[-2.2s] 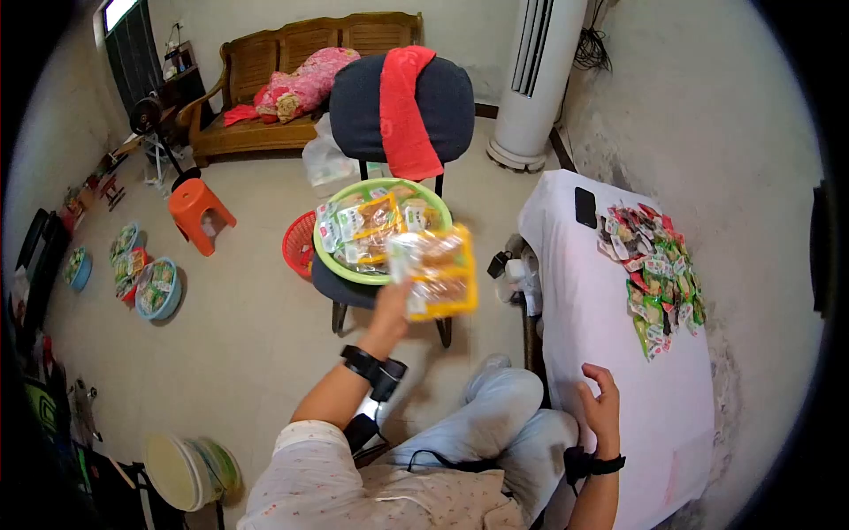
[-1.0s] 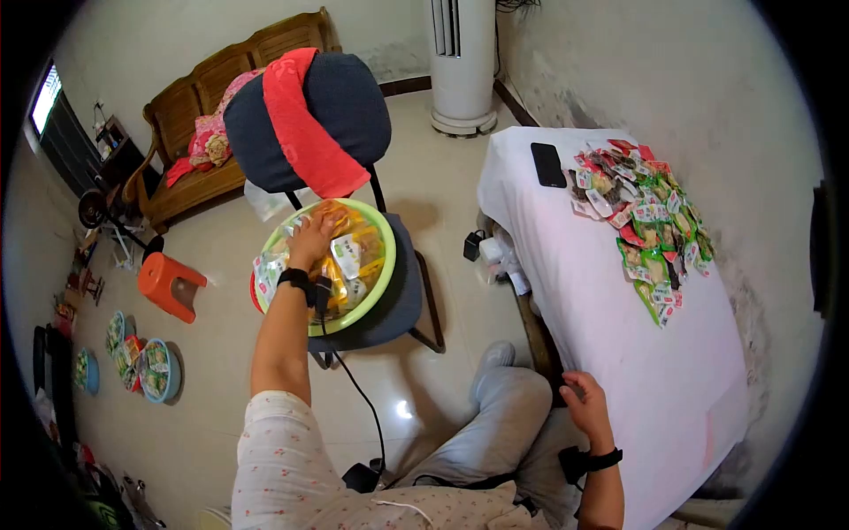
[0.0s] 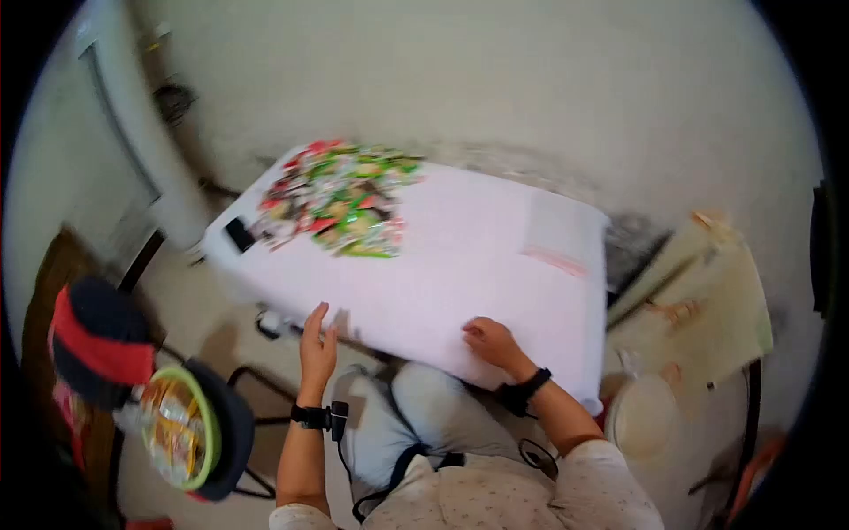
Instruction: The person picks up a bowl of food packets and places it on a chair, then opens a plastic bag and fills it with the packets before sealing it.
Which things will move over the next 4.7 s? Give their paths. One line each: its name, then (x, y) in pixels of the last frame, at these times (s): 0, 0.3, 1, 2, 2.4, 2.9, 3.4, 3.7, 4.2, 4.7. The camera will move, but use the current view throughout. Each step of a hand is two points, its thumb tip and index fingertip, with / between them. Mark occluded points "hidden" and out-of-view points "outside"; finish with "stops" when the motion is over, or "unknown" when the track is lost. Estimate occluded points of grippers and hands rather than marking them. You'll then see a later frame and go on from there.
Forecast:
clear zip bag: (558, 233) (558, 233) (555, 230) (456, 263) (462, 248) (506, 241) (511, 246) (517, 246) (530, 242) (530, 242)
green snack packet: hidden hidden hidden (334, 239) (334, 239) (334, 239) (334, 239) (334, 239) (334, 238) (354, 243)
left hand: (333, 323)/(325, 304) (423, 314)/(420, 296) (424, 315)/(421, 296) (429, 301)/(432, 289) (435, 281)/(439, 265) (480, 285)/(482, 268) (475, 283)/(473, 267) (454, 282)/(455, 272) (336, 251)/(331, 235) (325, 241)/(331, 238)
right hand: (466, 335)/(467, 325) (550, 267)/(553, 261) (576, 234)/(575, 233) (487, 288)/(481, 277) (501, 262)/(486, 241) (540, 282)/(535, 262) (549, 278)/(547, 257) (550, 278)/(551, 258) (562, 277)/(562, 255) (558, 277)/(559, 255)

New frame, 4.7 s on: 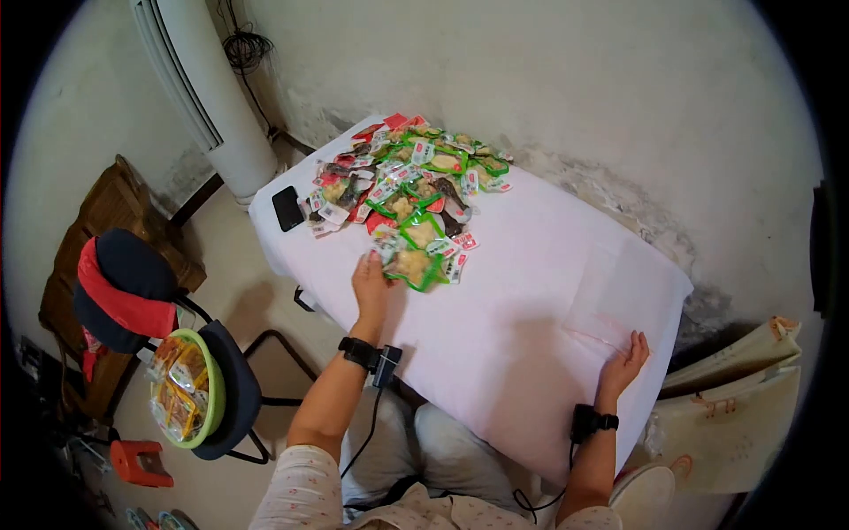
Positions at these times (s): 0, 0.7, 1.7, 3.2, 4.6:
green snack packet: (407, 262) (488, 296) (488, 296) hidden hidden
green snack packet: hidden (388, 189) (498, 273) stops
green snack packet: hidden (403, 181) (403, 181) (395, 194) (508, 350)
left hand: (373, 250)/(383, 246) (394, 202)/(373, 184) (444, 241)/(442, 233) (396, 206)/(381, 196) (326, 193)/(315, 186)

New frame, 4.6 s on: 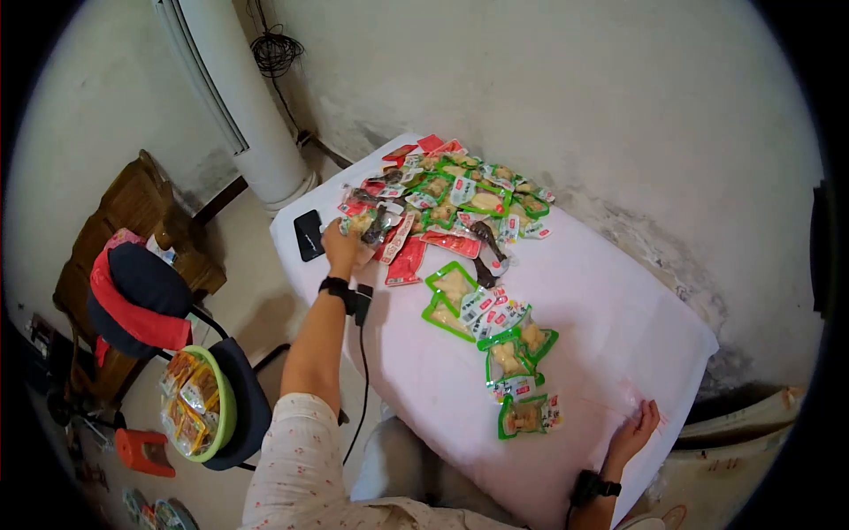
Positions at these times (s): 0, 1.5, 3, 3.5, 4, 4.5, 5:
green snack packet: (358, 223) (543, 383) stops
light green packet of pale slices: (459, 290) (458, 288) (431, 253) stops
light green packet of pale slices: (451, 318) (446, 313) (418, 269) stops
green snack packet: hidden hidden (521, 197) (530, 203) (557, 276) (551, 339) (551, 339)
green snack packet: hidden hidden (497, 201) (497, 201) (497, 201) (516, 204) (534, 196)
left hand: (351, 226)/(340, 215) (482, 343)/(488, 315) (491, 258)/(491, 261) stops
right hand: (636, 416)/(645, 400) (638, 415)/(645, 399) (570, 249)/(577, 228) (550, 203)/(549, 197) (581, 253)/(580, 255) (525, 205)/(534, 190) (568, 202)/(566, 209)

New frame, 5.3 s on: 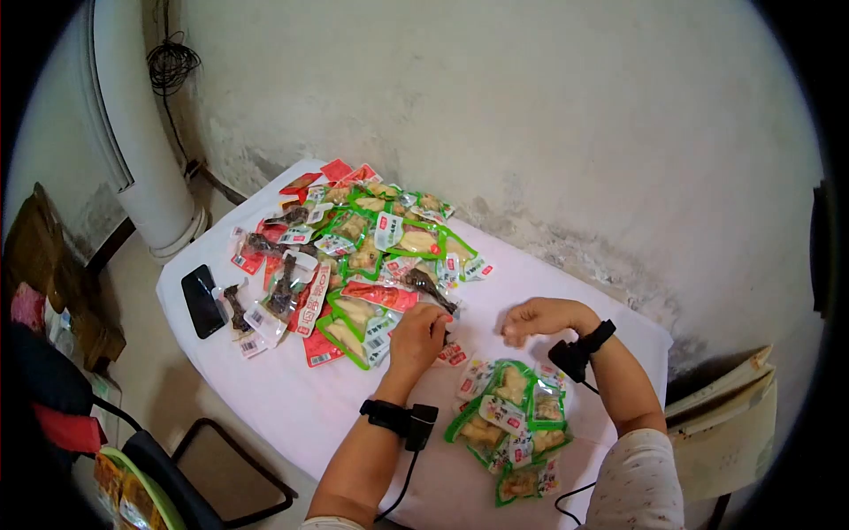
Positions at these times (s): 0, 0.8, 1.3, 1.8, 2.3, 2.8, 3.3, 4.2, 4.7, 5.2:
green snack packet: (432, 207) (465, 198) (483, 391) (483, 391) (483, 391) (483, 391) (483, 391) hidden hidden hidden
light green packet of pale slices: (410, 237) (410, 237) (410, 237) (410, 233) (416, 243) (475, 298) stops
green snack packet: (365, 258) (365, 258) (365, 258) (365, 258) (365, 258) (365, 258) (382, 242) (503, 400) hidden hidden
green snack packet: (348, 231) (348, 231) (348, 231) (348, 231) (348, 231) (348, 231) (348, 231) (348, 231) (356, 213) (479, 421)
right hand: (509, 331)/(509, 340) (490, 196)/(483, 184) (482, 309)/(476, 301) (438, 252)/(433, 240) (445, 256)/(429, 234) (434, 274)/(435, 261) (393, 233)/(400, 234) (363, 262)/(355, 223) (377, 205)/(372, 195) (482, 329)/(482, 320)

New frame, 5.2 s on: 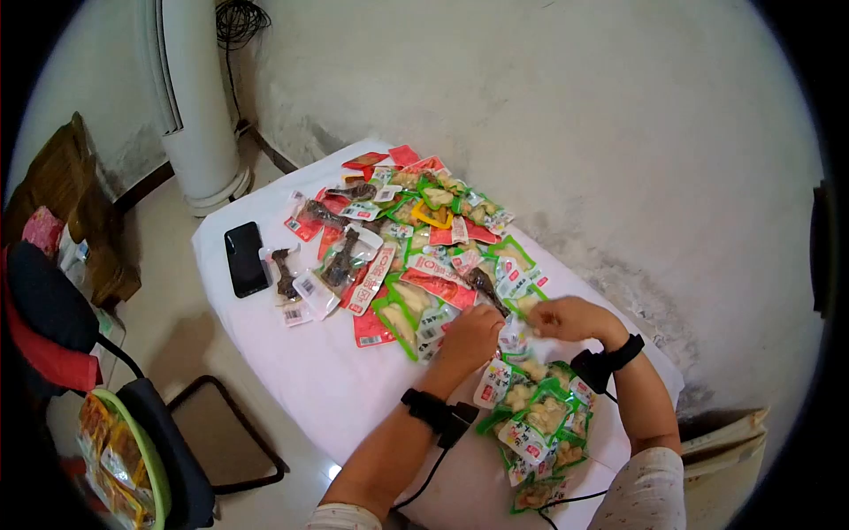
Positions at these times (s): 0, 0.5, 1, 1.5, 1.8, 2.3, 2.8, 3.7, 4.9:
green snack packet: hidden (400, 233) (467, 237) (527, 360) (527, 360) (527, 360) hidden hidden hidden
green snack packet: (478, 209) (478, 209) (478, 209) (478, 209) (482, 213) (519, 229) (528, 364) hidden hidden
green snack packet: hidden hidden hidden hidden hidden hidden hidden (452, 184) (542, 358)
left hand: (499, 322)/(500, 318) (496, 335)/(495, 321) (501, 349)/(504, 322) (494, 337)/(501, 316) (491, 336)/(502, 316) (494, 333)/(501, 317) stops
right hand: (534, 337)/(533, 328) (397, 231)/(416, 218) (482, 222)/(476, 220) (543, 309)/(540, 305) (480, 236)/(474, 225) (539, 229)/(532, 223) (527, 246)/(524, 239) (563, 302)/(558, 292) (595, 329)/(583, 327)

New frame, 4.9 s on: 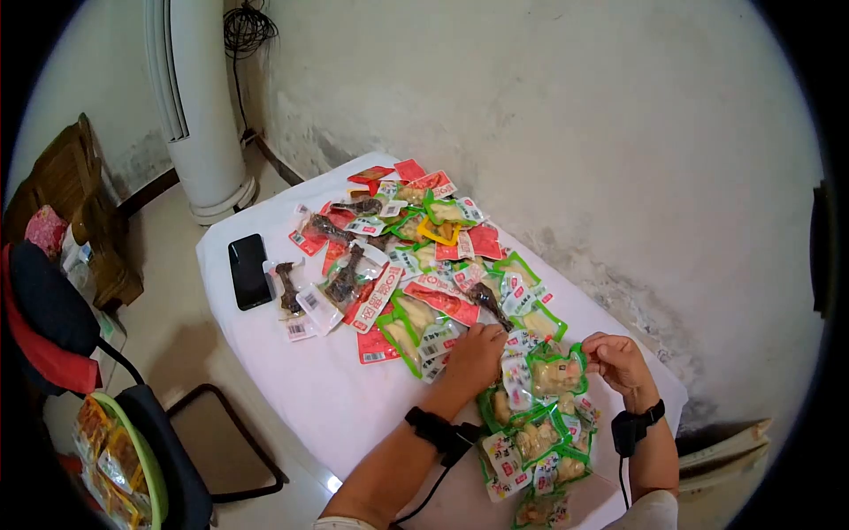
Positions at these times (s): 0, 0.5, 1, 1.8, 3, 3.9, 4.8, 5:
green snack packet: (407, 228) (411, 226) (410, 227) (520, 396) (520, 396) hidden hidden hidden
light green packet of pale slices: (418, 260) (418, 260) (418, 260) (418, 260) (437, 295) (425, 312) stops
green snack packet: (405, 193) (405, 193) (405, 193) (405, 193) (405, 193) (404, 197) (525, 401) (525, 401)
left hand: (497, 347)/(504, 335) (502, 351)/(501, 337) (496, 357)/(500, 345) (497, 347)/(500, 337) (498, 353)/(504, 337) (495, 376)/(495, 353) (496, 351)/(502, 340) (494, 357)/(500, 349)
right hand: (600, 347)/(588, 344) (423, 242)/(415, 221) (411, 231)/(410, 214) (465, 280)/(453, 257) (451, 233)/(449, 242) (406, 207)/(414, 191) (591, 436)/(614, 398) (538, 501)/(584, 461)

